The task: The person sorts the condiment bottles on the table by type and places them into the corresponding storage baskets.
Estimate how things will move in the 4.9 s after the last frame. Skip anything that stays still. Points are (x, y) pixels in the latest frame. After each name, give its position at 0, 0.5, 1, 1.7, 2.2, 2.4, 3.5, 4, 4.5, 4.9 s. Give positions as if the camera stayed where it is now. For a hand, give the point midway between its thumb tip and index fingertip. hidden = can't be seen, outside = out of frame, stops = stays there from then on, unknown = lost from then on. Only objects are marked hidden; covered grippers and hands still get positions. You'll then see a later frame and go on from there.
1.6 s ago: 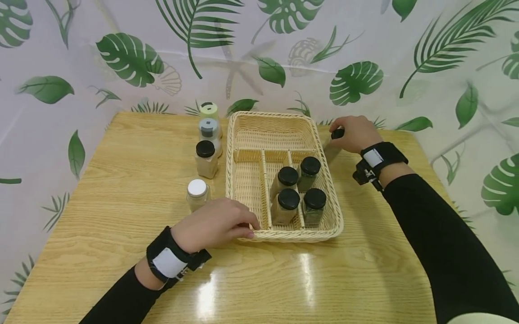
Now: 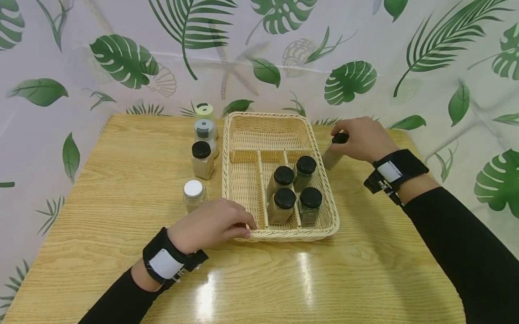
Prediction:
black-lidded glass jar of grey-brown spice: (335, 150) (337, 149) (338, 146) (339, 144) (336, 144) (334, 144) (330, 141) (327, 139) (322, 140) (318, 139)
right hand: (333, 143) (335, 142) (338, 138) (338, 137) (334, 137) (332, 136) (329, 134) (326, 132) (321, 133) (316, 131)

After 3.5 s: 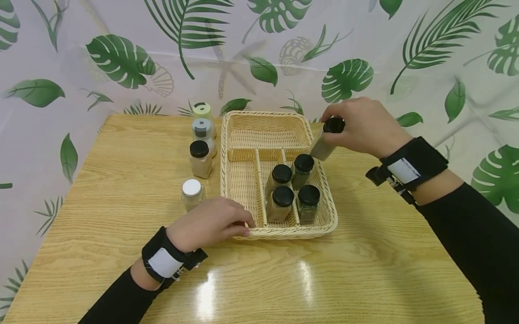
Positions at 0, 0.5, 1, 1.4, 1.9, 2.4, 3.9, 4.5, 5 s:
black-lidded glass jar of grey-brown spice: (327, 139) (324, 137) (319, 138) (315, 137) (303, 134) (296, 134) (284, 139) (280, 142) (280, 144)
right hand: (326, 132) (323, 130) (318, 131) (313, 129) (303, 127) (298, 127) (285, 132) (282, 135) (280, 138)

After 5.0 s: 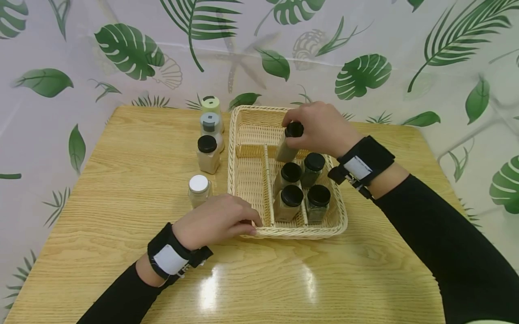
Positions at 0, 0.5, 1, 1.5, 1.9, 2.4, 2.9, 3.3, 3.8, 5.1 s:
black-lidded glass jar of grey-brown spice: (290, 142) (289, 144) (288, 145) (286, 147) (285, 148) (283, 150) (284, 151) stops
right hand: (291, 136) (290, 138) (289, 139) (287, 141) (286, 142) (285, 143) (285, 145) (284, 146) (284, 147) (284, 150)

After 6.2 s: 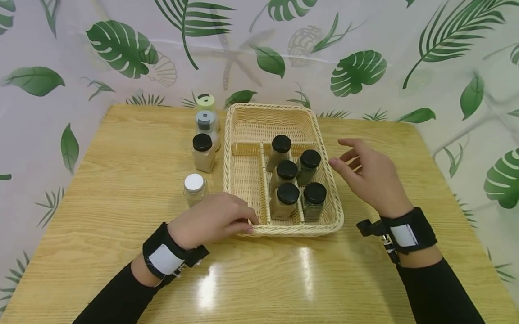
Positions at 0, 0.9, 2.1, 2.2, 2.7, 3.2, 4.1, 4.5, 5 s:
white-lidded glass jar: (196, 190) (196, 190) (196, 190) (196, 190) (195, 191) (196, 191) (202, 193) (205, 190) (206, 184)
left hand: (265, 223) (265, 223) (222, 184) (220, 185) (218, 188) (217, 187) (219, 188) (222, 185) (222, 182)
right hand: (335, 152) (327, 171) stops

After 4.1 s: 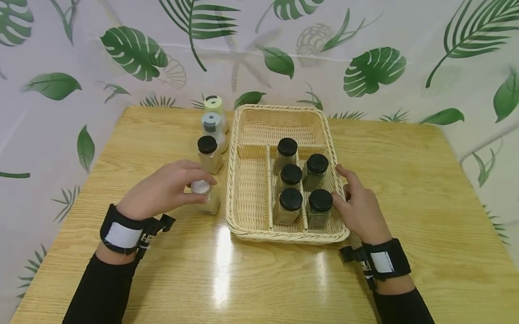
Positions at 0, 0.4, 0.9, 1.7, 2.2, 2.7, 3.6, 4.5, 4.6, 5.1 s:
white-lidded glass jar: (205, 196) (208, 193) (208, 188) (209, 181) (211, 180) (221, 186) (243, 192) (252, 200) stops
left hand: (223, 191) (224, 189) (224, 186) (225, 178) (226, 178) (236, 185) (253, 195) (264, 204) stops

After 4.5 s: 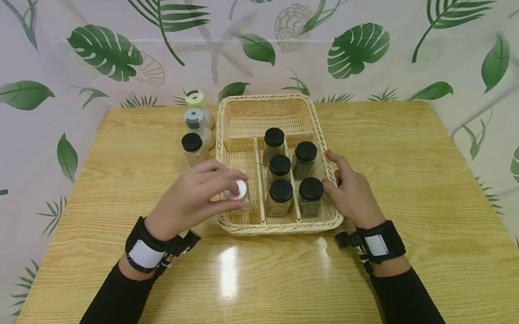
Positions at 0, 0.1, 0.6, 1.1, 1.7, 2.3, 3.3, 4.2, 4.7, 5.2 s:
left hand: (251, 199) (251, 200) (255, 199) (254, 203) (257, 202) (257, 204) (256, 205) (260, 198) (247, 196) (217, 164)

